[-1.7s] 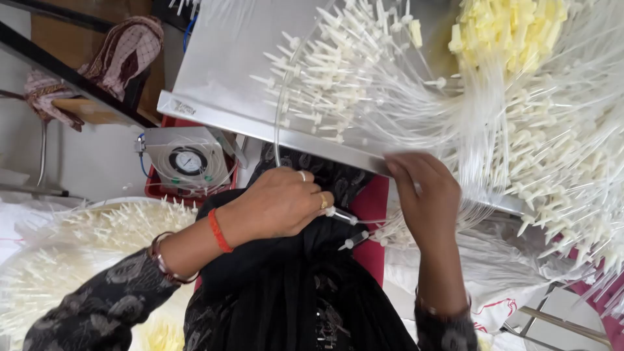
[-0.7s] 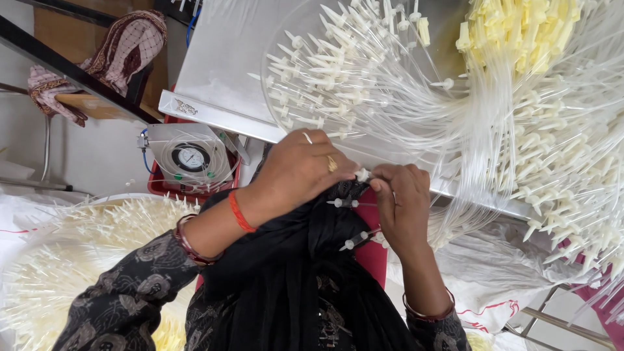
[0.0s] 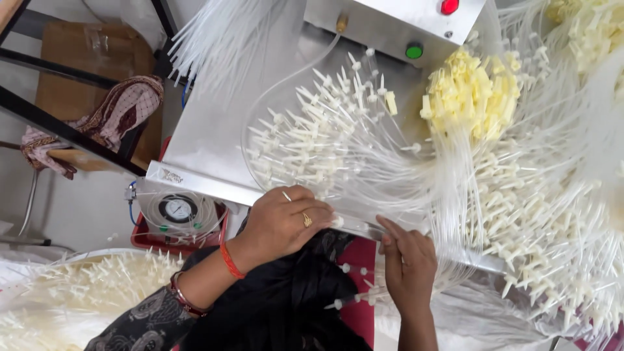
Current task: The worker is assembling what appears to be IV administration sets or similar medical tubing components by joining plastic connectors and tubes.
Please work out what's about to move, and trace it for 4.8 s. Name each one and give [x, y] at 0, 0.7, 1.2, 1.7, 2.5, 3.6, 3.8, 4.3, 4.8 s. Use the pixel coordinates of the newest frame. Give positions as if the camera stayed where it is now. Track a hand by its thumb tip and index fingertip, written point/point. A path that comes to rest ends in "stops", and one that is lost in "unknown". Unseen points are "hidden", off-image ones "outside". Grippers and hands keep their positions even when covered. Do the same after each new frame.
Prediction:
clear air test hose: [253, 109] [252, 109] [258, 130] [261, 135] [250, 125] [248, 114] [250, 111] [247, 113] [257, 123]
IV tube with white spike: [351, 225] [352, 225] [331, 235] [336, 257] hidden hidden hidden hidden hidden
IV tube with white spike: hidden hidden hidden [309, 192] [323, 243] [340, 230] [342, 228] [339, 226] [336, 242]
left hand: [329, 223]/[330, 217] [330, 225]/[329, 217] [309, 239]/[309, 231] [320, 269]/[312, 249] [313, 246]/[317, 229] [320, 229]/[316, 217] [323, 228]/[318, 219] [321, 227]/[318, 216] [313, 236]/[312, 231]
right hand: [386, 232]/[379, 217] [384, 233]/[377, 221] [359, 205]/[361, 199] [314, 186]/[318, 179] [348, 235]/[350, 231] [387, 247]/[386, 230] [387, 247]/[383, 230] [385, 243]/[381, 230] [402, 239]/[404, 231]

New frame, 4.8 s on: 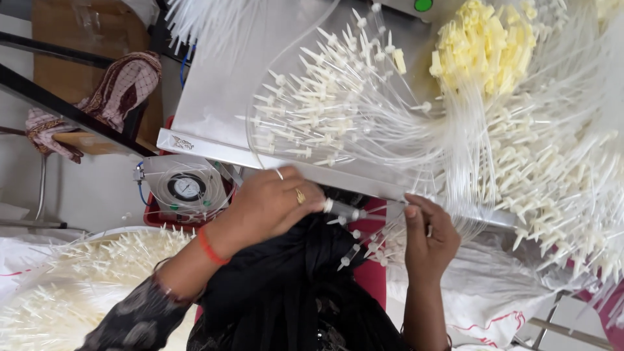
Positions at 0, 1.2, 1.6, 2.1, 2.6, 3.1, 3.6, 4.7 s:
clear air test hose: [253, 93] [245, 96] [217, 76] [213, 72] [229, 89] [227, 99] [244, 83] [241, 85]
IV tube with white spike: [342, 210] [306, 231] [306, 231] [306, 231] hidden hidden hidden hidden
IV tube with white spike: hidden [363, 125] [336, 165] [386, 159] [317, 267] [365, 214] [340, 208] [346, 199]
left hand: [319, 208]/[317, 202] [315, 216]/[314, 212] [317, 180]/[318, 159] [313, 162]/[312, 157] [301, 180]/[317, 161] [309, 209]/[317, 193] [308, 206]/[311, 199] [326, 201]/[322, 193]
right hand: [409, 207]/[411, 198] [365, 141]/[371, 136] [354, 171]/[342, 161] [390, 156]/[389, 158] [313, 278]/[306, 236] [359, 217]/[368, 203] [375, 237]/[380, 227] [410, 214]/[405, 200]

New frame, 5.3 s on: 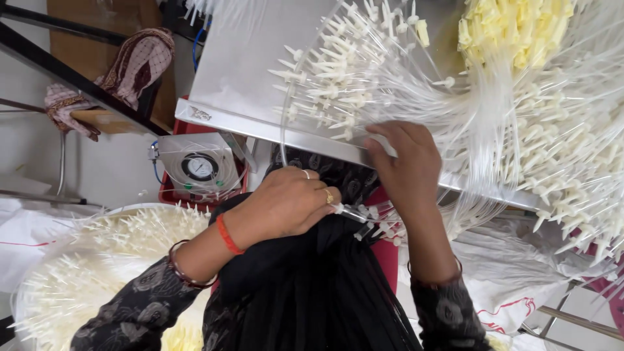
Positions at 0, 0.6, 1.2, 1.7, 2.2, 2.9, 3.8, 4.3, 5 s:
clear air test hose: [292, 83] [264, 67] [275, 68] [257, 58] [259, 57] [289, 69] [267, 66] [231, 35] [255, 63]
IV tube with white spike: hidden [382, 202] [360, 205] [362, 187] [364, 185] [356, 212] hidden hidden hidden
IV tube with white spike: hidden hidden hidden hidden hidden hidden [327, 127] [333, 96] [374, 189]
left hand: [333, 210]/[327, 204] [321, 189]/[321, 176] [340, 207]/[342, 198] [340, 187]/[339, 177] [343, 185]/[341, 176] [336, 210]/[331, 202] [333, 191]/[351, 180] [319, 119]/[316, 92] [327, 187]/[328, 173]
right hand: [373, 136]/[376, 125] [373, 207]/[377, 193] [368, 206]/[368, 198] [416, 207]/[410, 190] [416, 204]/[413, 187] [372, 129]/[377, 125] [324, 114]/[318, 79] [346, 104]/[350, 49] [379, 194]/[387, 181]

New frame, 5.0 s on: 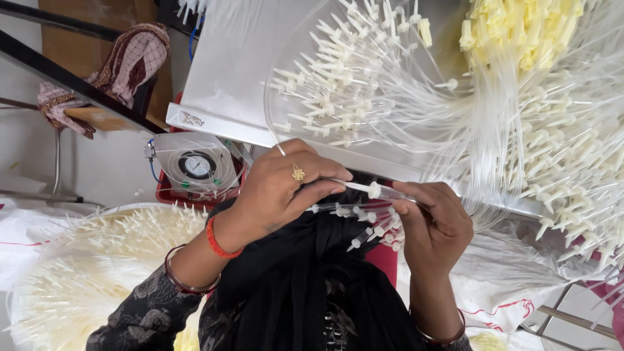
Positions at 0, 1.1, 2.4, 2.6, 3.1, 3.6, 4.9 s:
clear air test hose: [271, 63] [266, 61] [286, 75] [274, 77] [287, 72] [255, 62] [295, 75]
IV tube with white spike: [389, 193] [369, 190] hidden hidden hidden hidden hidden
IV tube with white spike: hidden hidden [327, 198] [383, 213] [369, 210] [359, 188] [354, 218]
left hand: [342, 191]/[344, 176] [345, 188]/[345, 181] [338, 233]/[335, 215] [324, 202]/[327, 191] [350, 217]/[352, 202] [337, 187]/[335, 179] [334, 215]/[333, 208]
right hand: [393, 197]/[402, 185] [428, 210]/[420, 197] [319, 205]/[314, 176] [387, 220]/[382, 192] [376, 206]/[373, 202] [415, 207]/[413, 192] [366, 140]/[377, 124]

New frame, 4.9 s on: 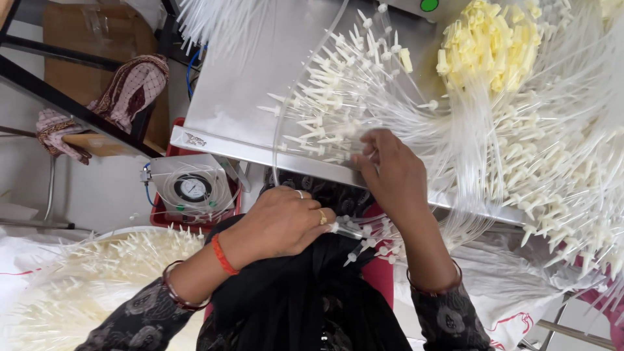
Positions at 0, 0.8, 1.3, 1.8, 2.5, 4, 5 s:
clear air test hose: [286, 99] [247, 101] [259, 95] [270, 87] [258, 86] [255, 96] [253, 85]
IV tube with white spike: hidden [349, 206] [348, 216] [356, 219] [357, 206] hidden hidden
left hand: [327, 229]/[326, 222] [311, 203]/[312, 189] [331, 222]/[333, 210] [341, 218]/[335, 214] [336, 207]/[337, 197] [320, 201]/[319, 187] [341, 203]/[339, 196]
right hand: [354, 157]/[363, 142] [343, 216]/[349, 191] [352, 219]/[350, 215] [362, 218]/[356, 217] [403, 224]/[397, 208] [358, 204]/[361, 189] [395, 210]/[395, 195]

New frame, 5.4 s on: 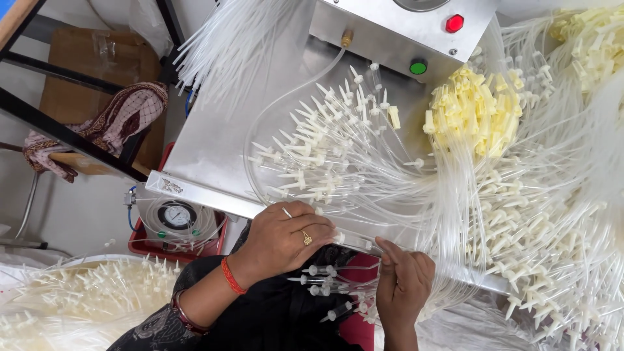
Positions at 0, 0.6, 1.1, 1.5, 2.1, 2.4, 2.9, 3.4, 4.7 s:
clear air test hose: [255, 121] [255, 126] [266, 143] [250, 137] [266, 134] [245, 123] [254, 121] [257, 124] [257, 134]
IV tube with white spike: hidden hidden [301, 194] [351, 244] [340, 259] [338, 246] [345, 246] [345, 242] hidden
left hand: [333, 241]/[331, 232] [321, 243]/[322, 237] [315, 258]/[303, 254] [296, 237]/[298, 225] [319, 262]/[321, 254] [313, 243]/[315, 236] [323, 246]/[325, 239] [324, 241]/[325, 236] [308, 258]/[314, 244]
right hand: [383, 249]/[381, 238] [404, 235]/[402, 235] [289, 203]/[296, 186] [344, 252]/[351, 229] [346, 257]/[345, 258] [393, 266]/[403, 280] [397, 269]/[390, 253] [397, 263]/[398, 253] [343, 259]/[348, 250]

